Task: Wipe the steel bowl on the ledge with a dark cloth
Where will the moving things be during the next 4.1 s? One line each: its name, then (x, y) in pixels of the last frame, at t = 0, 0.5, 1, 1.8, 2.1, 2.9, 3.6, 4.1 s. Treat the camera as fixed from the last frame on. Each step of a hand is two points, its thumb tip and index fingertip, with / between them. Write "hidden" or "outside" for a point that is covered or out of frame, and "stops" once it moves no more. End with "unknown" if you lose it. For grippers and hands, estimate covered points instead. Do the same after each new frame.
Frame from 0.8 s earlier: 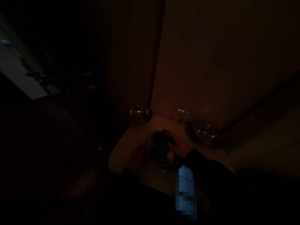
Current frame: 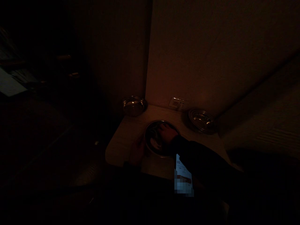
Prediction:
shallow steel bowl: (161, 139) (163, 138) (166, 136) (168, 138) hidden hidden (165, 141) (164, 140)
dark cloth: (158, 136) (145, 139) (149, 131) (151, 130) (150, 141) (157, 153) (157, 151) (162, 148)
right hand: (160, 135)/(155, 132) (148, 141)/(143, 131) (149, 133)/(146, 128) (151, 132)/(148, 130) (152, 141)/(147, 137) (159, 155)/(153, 151) (159, 151)/(153, 150) (161, 147)/(158, 143)

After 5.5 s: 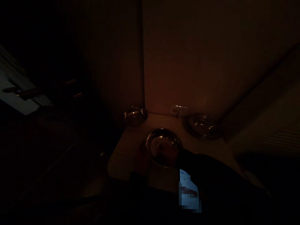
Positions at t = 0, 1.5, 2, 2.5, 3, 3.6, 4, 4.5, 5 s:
dark cloth: (161, 156) hidden (149, 136) (152, 136) (163, 135) (164, 166) (162, 142) (154, 145) (151, 155)
left hand: (147, 145)/(148, 140) (148, 145)/(148, 140) (148, 148)/(150, 146) (147, 147)/(149, 145) (146, 147)/(147, 143) (146, 147)/(146, 144) (146, 148)/(147, 144) (145, 150)/(146, 145) (150, 152)/(146, 144)

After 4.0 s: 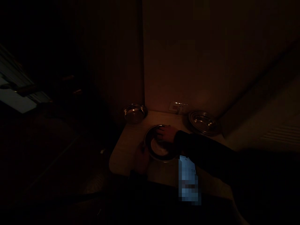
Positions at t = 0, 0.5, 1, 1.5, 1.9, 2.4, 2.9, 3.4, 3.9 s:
shallow steel bowl: (162, 143) (162, 143) (160, 141) (162, 142) (162, 142) (160, 135) (166, 140) (169, 140) (167, 143)
dark cloth: (162, 138) (155, 141) (151, 151) (175, 135) (186, 139) (183, 128) (176, 130) (176, 127) (173, 129)
left hand: (147, 145)/(147, 140) (146, 146)/(146, 142) (150, 149)/(147, 140) (147, 146)/(139, 139) (156, 158)/(160, 154) (155, 141)/(156, 136) (158, 140)/(160, 138) (159, 140)/(161, 138) (159, 140)/(162, 141)
right hand: (162, 137)/(160, 138) (157, 143)/(153, 141) (149, 150)/(145, 143) (177, 133)/(170, 128) (186, 136)/(183, 133) (187, 134)/(182, 127) (175, 146)/(170, 130) (174, 139)/(168, 129) (172, 139)/(167, 130)

